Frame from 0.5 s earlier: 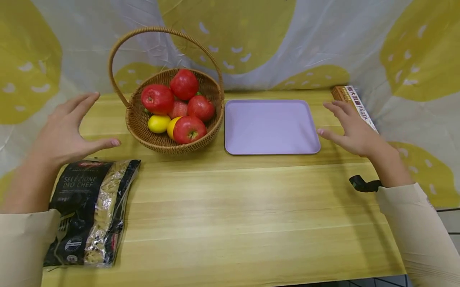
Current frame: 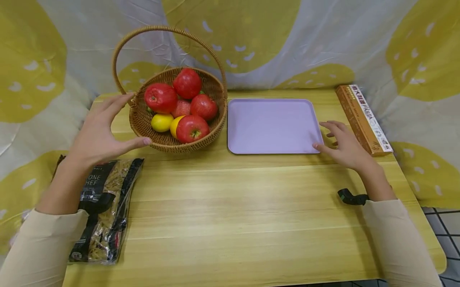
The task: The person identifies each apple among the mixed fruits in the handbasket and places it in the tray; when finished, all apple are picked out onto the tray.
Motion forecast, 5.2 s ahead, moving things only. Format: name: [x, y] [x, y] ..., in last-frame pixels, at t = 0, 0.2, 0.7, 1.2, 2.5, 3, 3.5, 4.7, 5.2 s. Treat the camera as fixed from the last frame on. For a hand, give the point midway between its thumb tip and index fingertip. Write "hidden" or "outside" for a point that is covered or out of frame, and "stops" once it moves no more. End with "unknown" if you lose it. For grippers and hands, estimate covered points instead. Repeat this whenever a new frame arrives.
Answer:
red apple: [193, 129] [193, 129] [193, 129] [193, 129] [194, 128] [197, 127] [190, 122] [243, 98] [267, 103]
left hand: [136, 117] [147, 118] [163, 122] [177, 122] [191, 129] [197, 127] [187, 117] [242, 96] [267, 99]

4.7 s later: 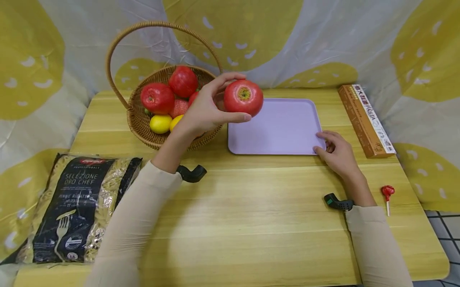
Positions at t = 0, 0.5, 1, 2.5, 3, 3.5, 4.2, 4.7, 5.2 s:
red apple: [244, 98] [268, 102] [256, 105] stops
left hand: [243, 95] [268, 98] [255, 99] [252, 111] [247, 115] [189, 95] [157, 88] [159, 87] [166, 92]

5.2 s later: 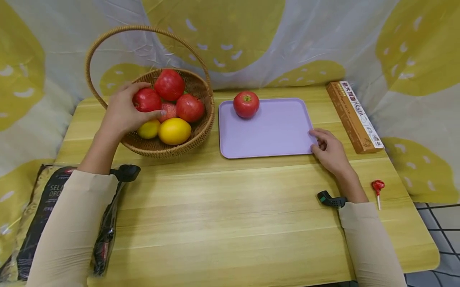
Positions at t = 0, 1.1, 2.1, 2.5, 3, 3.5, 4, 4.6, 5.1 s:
red apple: [147, 101] [148, 103] [176, 107] [213, 107] [256, 109] [278, 106] [280, 110] [282, 108] [281, 106]
left hand: [151, 96] [149, 100] [181, 105] [216, 106] [259, 108] [279, 103] stops

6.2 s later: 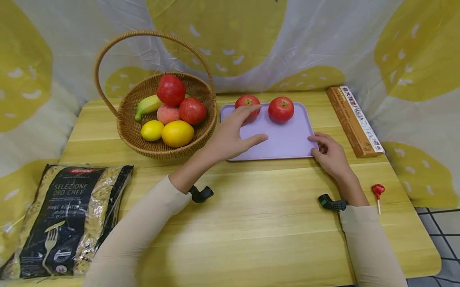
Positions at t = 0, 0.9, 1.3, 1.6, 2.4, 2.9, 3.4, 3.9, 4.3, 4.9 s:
left hand: [260, 121] [183, 95] [167, 85] [162, 83] [161, 83] [161, 82] [165, 82] [166, 85] [166, 88] [169, 88]

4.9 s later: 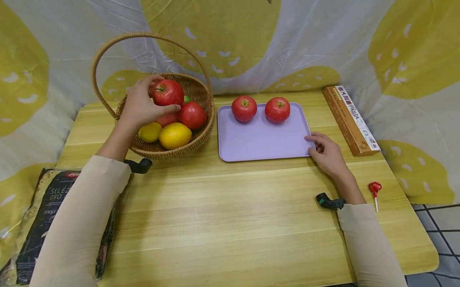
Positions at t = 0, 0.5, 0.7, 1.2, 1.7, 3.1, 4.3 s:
red apple: [167, 95] [175, 97] [186, 101] [223, 113] [250, 127] [245, 136] [245, 136]
left hand: [165, 90] [176, 94] [187, 100] [224, 111] [251, 126] [245, 135] [192, 104]

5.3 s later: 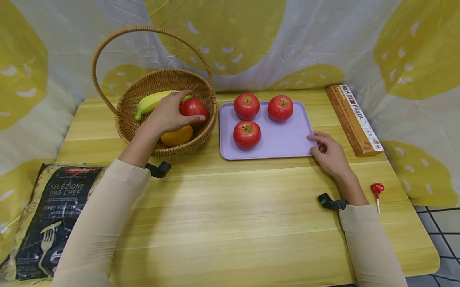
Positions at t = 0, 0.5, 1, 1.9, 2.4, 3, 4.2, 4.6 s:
red apple: [194, 112] [195, 111] [195, 112] [187, 106] [191, 104] [232, 109] [288, 133] [285, 132]
left hand: [194, 104] [196, 105] [195, 109] [185, 103] [191, 101] [235, 108] [288, 130] [285, 130]

